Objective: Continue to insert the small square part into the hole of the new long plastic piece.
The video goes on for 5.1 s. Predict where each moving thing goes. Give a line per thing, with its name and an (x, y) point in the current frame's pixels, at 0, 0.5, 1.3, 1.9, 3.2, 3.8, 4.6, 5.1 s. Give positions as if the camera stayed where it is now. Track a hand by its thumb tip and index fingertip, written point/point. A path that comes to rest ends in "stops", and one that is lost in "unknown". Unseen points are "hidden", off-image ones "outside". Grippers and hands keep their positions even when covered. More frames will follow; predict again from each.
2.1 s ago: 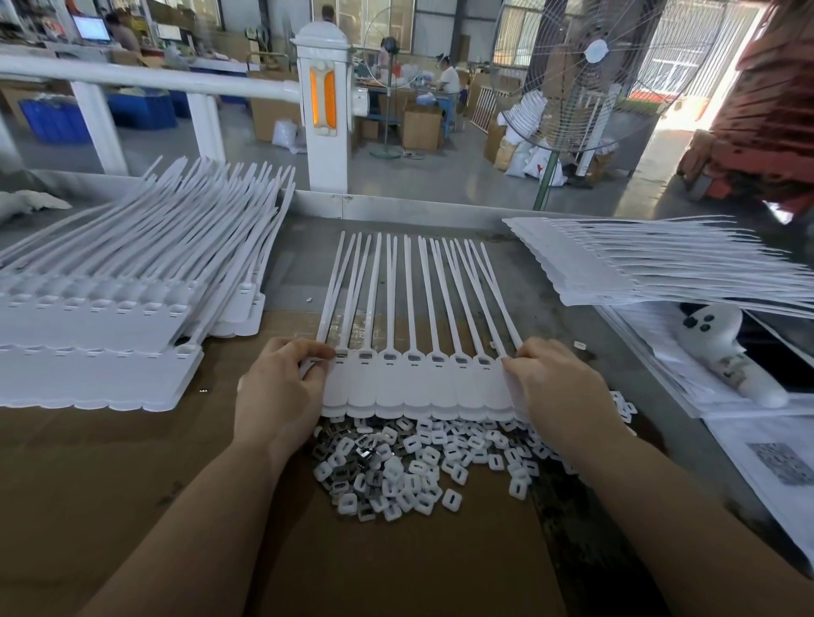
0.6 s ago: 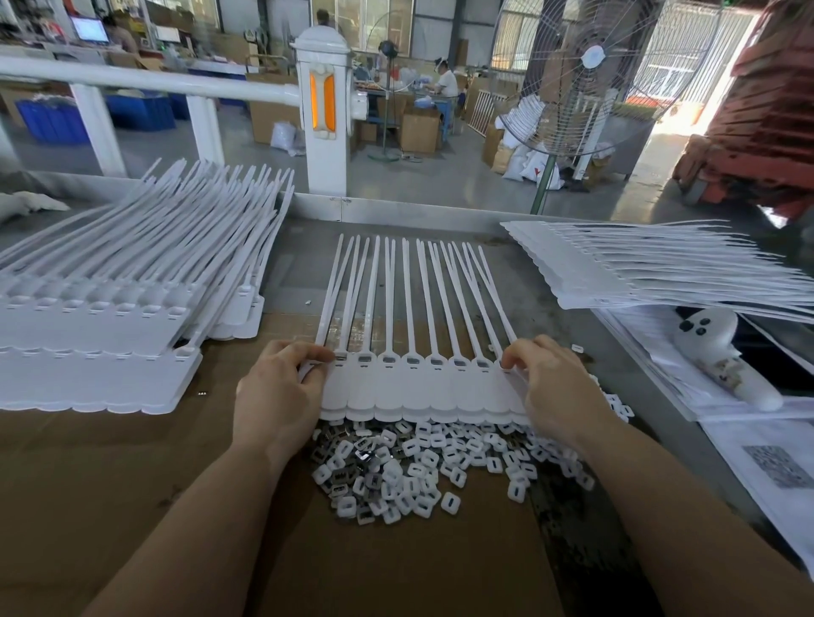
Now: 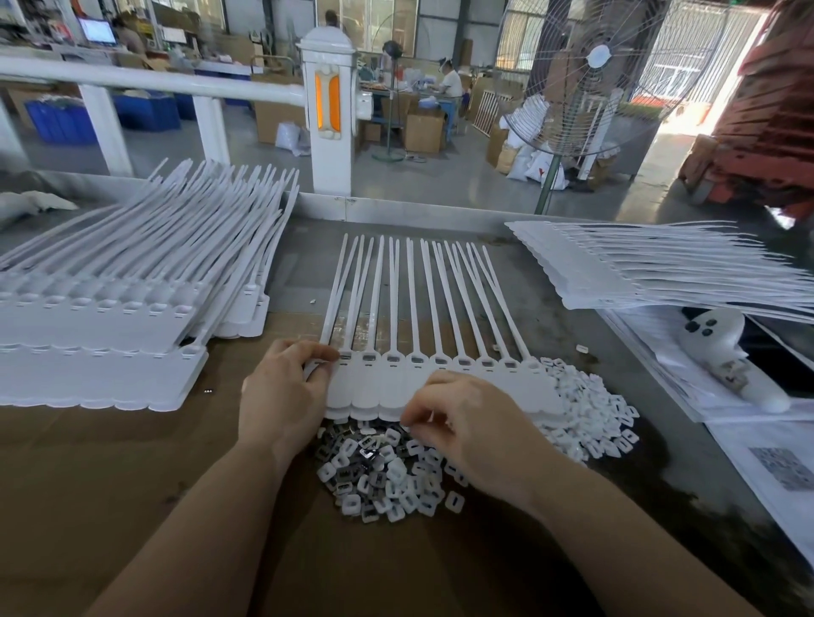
small white square insert: hidden (368, 440) (509, 355) (531, 363) hidden hidden hidden hidden
small white square insert: hidden hidden hidden hidden hidden (393, 437) (397, 376) (379, 360)
left hand: (329, 356)/(340, 354) (331, 357)/(341, 353) (332, 356)/(342, 352) (330, 356)/(340, 352) (329, 355)/(342, 353) (328, 355)/(340, 352) (364, 357)/(376, 350) (372, 365)/(379, 360)
right hand: (402, 417)/(392, 414) (361, 427)/(350, 416) (516, 351)/(504, 347) (538, 351)/(533, 355) (492, 381)/(474, 370) (385, 429)/(378, 421) (395, 377)/(393, 371) (389, 359)/(385, 351)

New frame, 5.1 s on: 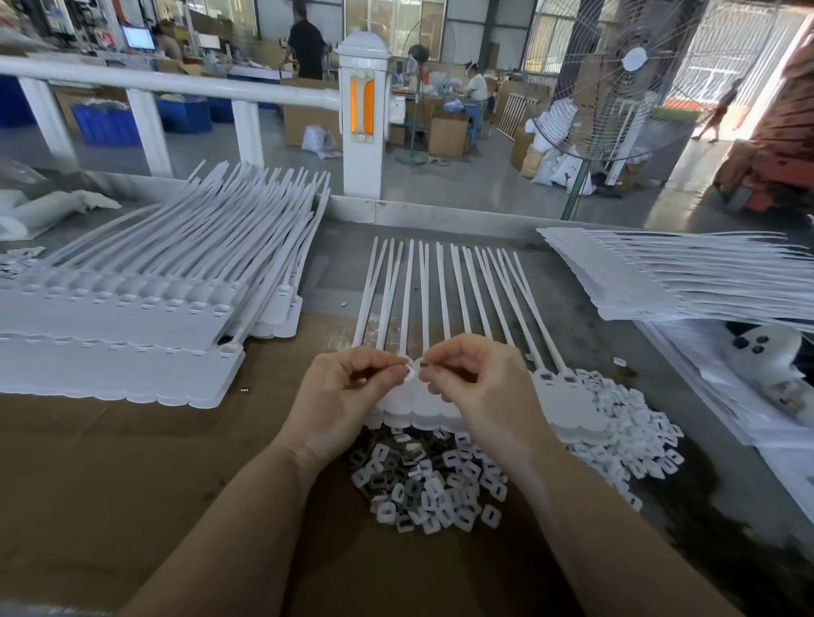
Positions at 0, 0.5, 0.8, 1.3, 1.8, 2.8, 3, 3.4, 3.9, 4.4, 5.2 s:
white plastic seal tie strip: (460, 388) (438, 378) stops
small white square insert: (415, 366) (369, 348) (365, 349) (357, 356) stops
left hand: (407, 371)/(415, 367) (367, 349)/(369, 338) (356, 342)/(360, 338) (347, 347)/(350, 342) (355, 358)/(358, 350) (328, 362)/(353, 350) (335, 359)/(355, 351) (351, 351)/(355, 349) (343, 356)/(359, 349) (328, 359)/(351, 354) (392, 451)/(405, 444)
right hand: (425, 367)/(421, 358) (503, 369)/(494, 367) (501, 380)/(492, 376) stops

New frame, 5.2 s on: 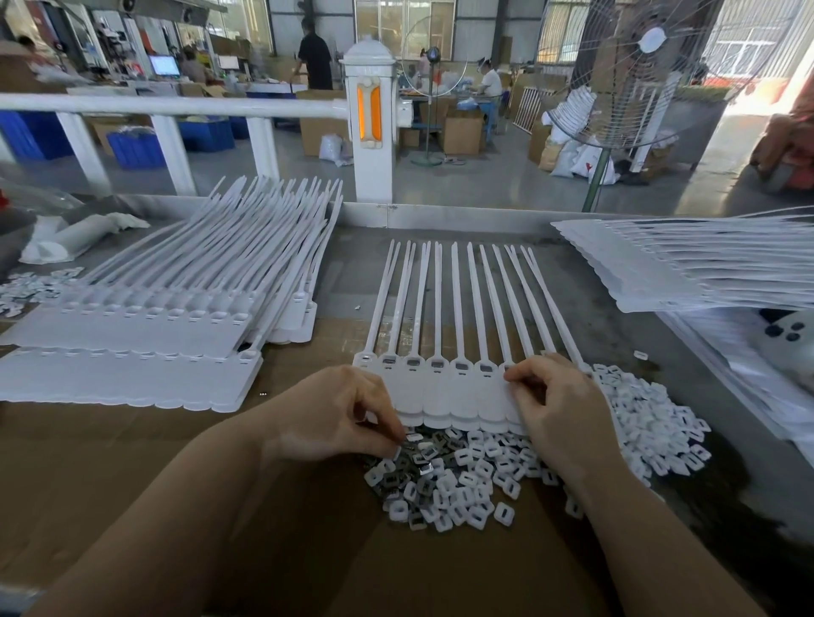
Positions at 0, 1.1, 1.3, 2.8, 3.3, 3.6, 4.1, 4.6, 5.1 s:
small white square insert: (397, 449) (400, 381) (392, 375) (305, 385) stops
small white square insert: (374, 476) (374, 476) (374, 476) (374, 496) (377, 475) (308, 395) (304, 397) stops
left hand: (404, 450)/(416, 443) (400, 380)/(407, 380) (390, 369)/(396, 377) (377, 517)/(380, 499) (377, 484)/(379, 473) (318, 390)/(316, 384) (361, 414)/(369, 415) (407, 481)/(407, 473) (333, 390)/(332, 388)

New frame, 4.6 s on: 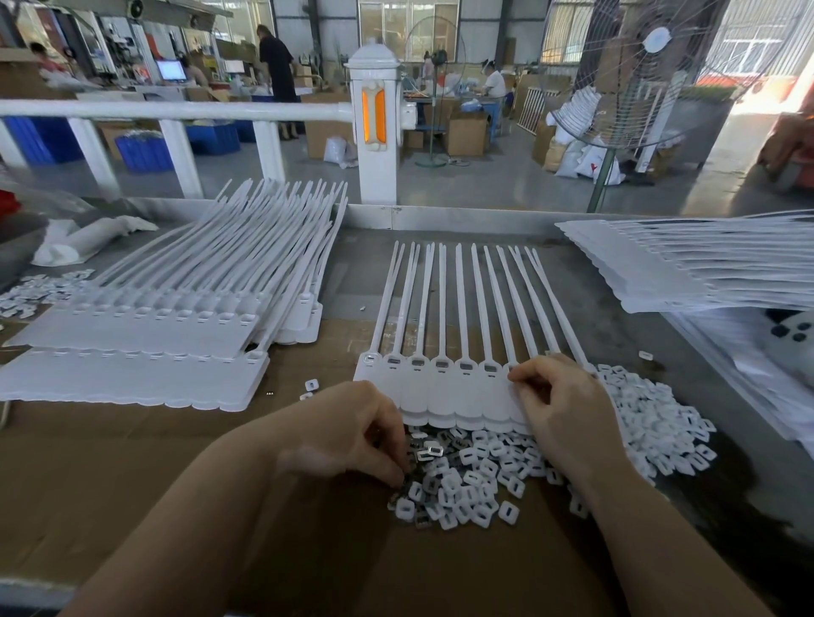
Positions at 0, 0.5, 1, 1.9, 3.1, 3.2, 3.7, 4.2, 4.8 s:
small white square insert: hidden (382, 458) (383, 459) (312, 390) (310, 395) (310, 395) hidden hidden hidden
small white square insert: hidden hidden hidden hidden (474, 454) (476, 453) (413, 345) (389, 342) (396, 355)
left hand: (412, 480)/(412, 472) (339, 390)/(338, 387) (393, 458)/(405, 451) (316, 377)/(318, 388) (488, 448)/(484, 439) (488, 448)/(484, 442) (414, 349)/(417, 343) (392, 333)/(395, 334) (397, 347)/(401, 345)

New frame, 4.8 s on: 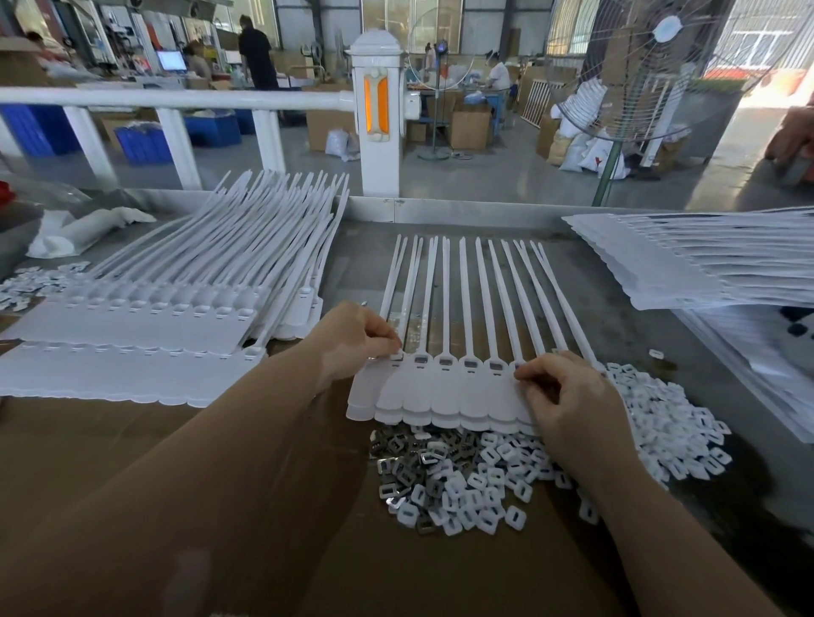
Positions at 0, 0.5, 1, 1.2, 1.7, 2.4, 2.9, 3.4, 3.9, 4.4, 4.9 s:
left hand: (399, 344)/(403, 342) (398, 348)/(406, 348) (390, 345)/(405, 339) (374, 355)/(411, 336) (370, 348)/(402, 344) (366, 363)/(401, 339) (375, 357)/(402, 340) (372, 352)/(387, 341) (392, 355)/(370, 328) (389, 346)/(378, 335) (404, 346)/(376, 319)

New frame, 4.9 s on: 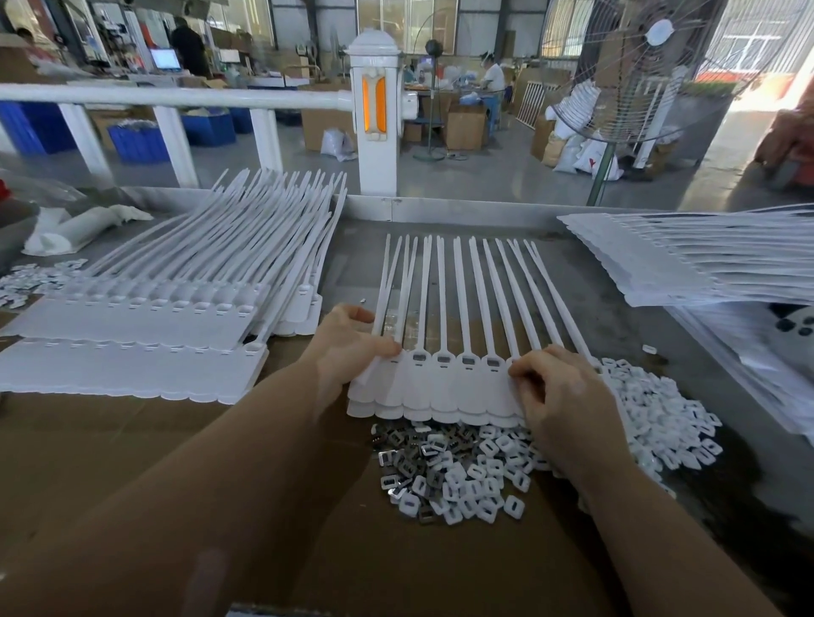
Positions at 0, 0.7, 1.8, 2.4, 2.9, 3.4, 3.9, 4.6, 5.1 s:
small white square insert: hidden hidden hidden (515, 445) (493, 396) (489, 390) (487, 385) (463, 357) (318, 378)
left hand: (403, 342)/(376, 316) (391, 352)/(391, 324) (396, 327)/(406, 323) (519, 448)/(530, 431) (489, 391)/(501, 390) (492, 389)/(495, 381) (492, 389)/(488, 378) (452, 357)/(456, 348) (313, 363)/(319, 364)

